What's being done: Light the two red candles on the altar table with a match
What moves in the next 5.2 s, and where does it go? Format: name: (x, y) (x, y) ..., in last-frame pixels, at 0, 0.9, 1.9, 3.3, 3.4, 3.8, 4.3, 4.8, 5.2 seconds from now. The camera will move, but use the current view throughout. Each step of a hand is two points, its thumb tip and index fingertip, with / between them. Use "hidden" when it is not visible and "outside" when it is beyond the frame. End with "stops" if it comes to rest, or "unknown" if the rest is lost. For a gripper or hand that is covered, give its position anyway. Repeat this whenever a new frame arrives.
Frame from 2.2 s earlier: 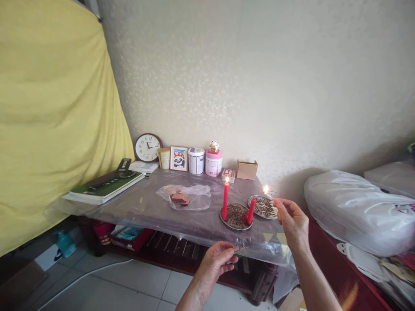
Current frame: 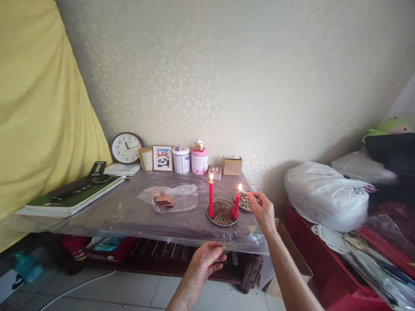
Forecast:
wooden match: (244, 192) (243, 193) (244, 194) (257, 191) (257, 193) (255, 199) (252, 192) hidden hidden
left hand: (219, 248)/(221, 247) (219, 248)/(222, 248) (219, 248)/(221, 248) (219, 248)/(222, 248) (219, 248)/(222, 248) (221, 248)/(222, 249) (220, 248)/(220, 249) (220, 252)/(221, 251) (222, 256)/(223, 254)
right hand: (250, 194)/(248, 196) (248, 195)/(245, 197) (249, 195)/(247, 198) (262, 192)/(258, 197) unknown

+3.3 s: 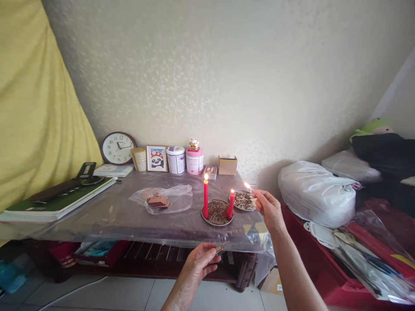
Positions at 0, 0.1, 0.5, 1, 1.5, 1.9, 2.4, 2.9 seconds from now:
wooden match: (251, 190) (251, 192) (249, 199) (247, 192) hidden hidden hidden hidden
small match striker card: (218, 250) (219, 251) (220, 250) (219, 249) (218, 252) (218, 256) (217, 258) (217, 259)
left hand: (213, 249)/(216, 248) (214, 248)/(216, 248) (216, 249)/(217, 249) (214, 248)/(215, 249) (214, 252)/(216, 251) (217, 256)/(217, 255) (217, 261)/(218, 257) (215, 262)/(216, 256)

